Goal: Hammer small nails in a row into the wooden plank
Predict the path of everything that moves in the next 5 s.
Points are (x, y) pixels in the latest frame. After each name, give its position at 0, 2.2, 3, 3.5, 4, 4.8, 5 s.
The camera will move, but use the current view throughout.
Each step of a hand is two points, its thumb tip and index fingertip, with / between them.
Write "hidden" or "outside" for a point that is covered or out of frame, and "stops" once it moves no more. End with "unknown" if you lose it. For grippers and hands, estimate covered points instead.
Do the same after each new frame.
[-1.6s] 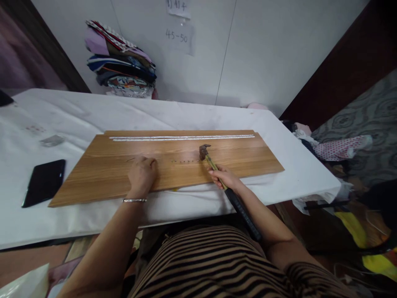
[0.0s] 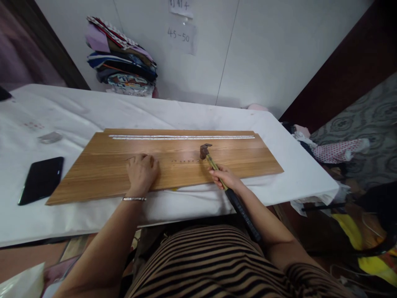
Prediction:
claw hammer with yellow and black handle: (225, 187) (231, 181) (230, 181) (229, 181) (229, 180) (229, 189) (228, 190)
small metal nail: hidden (148, 155) (188, 154) (203, 158) (205, 158) hidden hidden
left hand: (155, 160)/(154, 162) (145, 156)/(145, 161) (187, 155)/(187, 156) (200, 157)/(202, 158) (204, 158)/(205, 161) (162, 150)/(162, 149) (162, 150)/(163, 149)
right hand: (209, 173)/(209, 170) (220, 166)/(217, 164) (219, 165)/(218, 163) (218, 164)/(218, 162) (218, 165)/(218, 163) (215, 173)/(214, 169) (214, 173)/(213, 169)

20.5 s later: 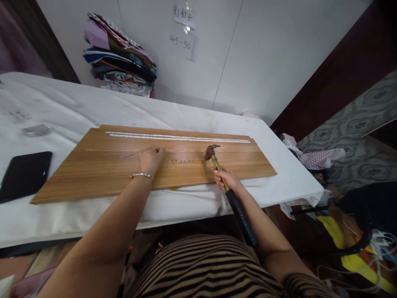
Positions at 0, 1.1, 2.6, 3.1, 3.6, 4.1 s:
claw hammer with yellow and black handle: (226, 188) (228, 190) (231, 174) stops
small metal nail: (128, 156) (125, 158) (191, 154) (207, 157) stops
left hand: (162, 147)/(163, 156) (126, 157)/(131, 158) (188, 155)/(191, 157) (203, 159)/(209, 160) (205, 158)/(211, 159) (207, 159)/(211, 157)
right hand: (212, 172)/(213, 170) (214, 174)/(214, 171) (223, 159)/(222, 158) stops

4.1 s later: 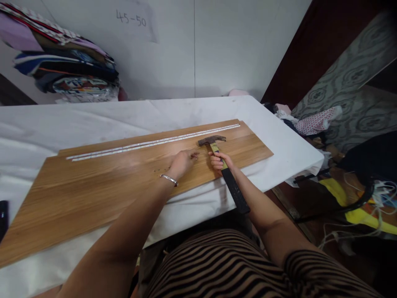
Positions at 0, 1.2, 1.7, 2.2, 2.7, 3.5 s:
claw hammer with yellow and black handle: (225, 168) (227, 179) (225, 186) stops
left hand: (196, 158)/(200, 154) (151, 154)/(151, 152) (139, 161)/(138, 159) stops
right hand: (212, 153)/(211, 154) (210, 165)/(208, 161) (207, 175)/(206, 169) stops

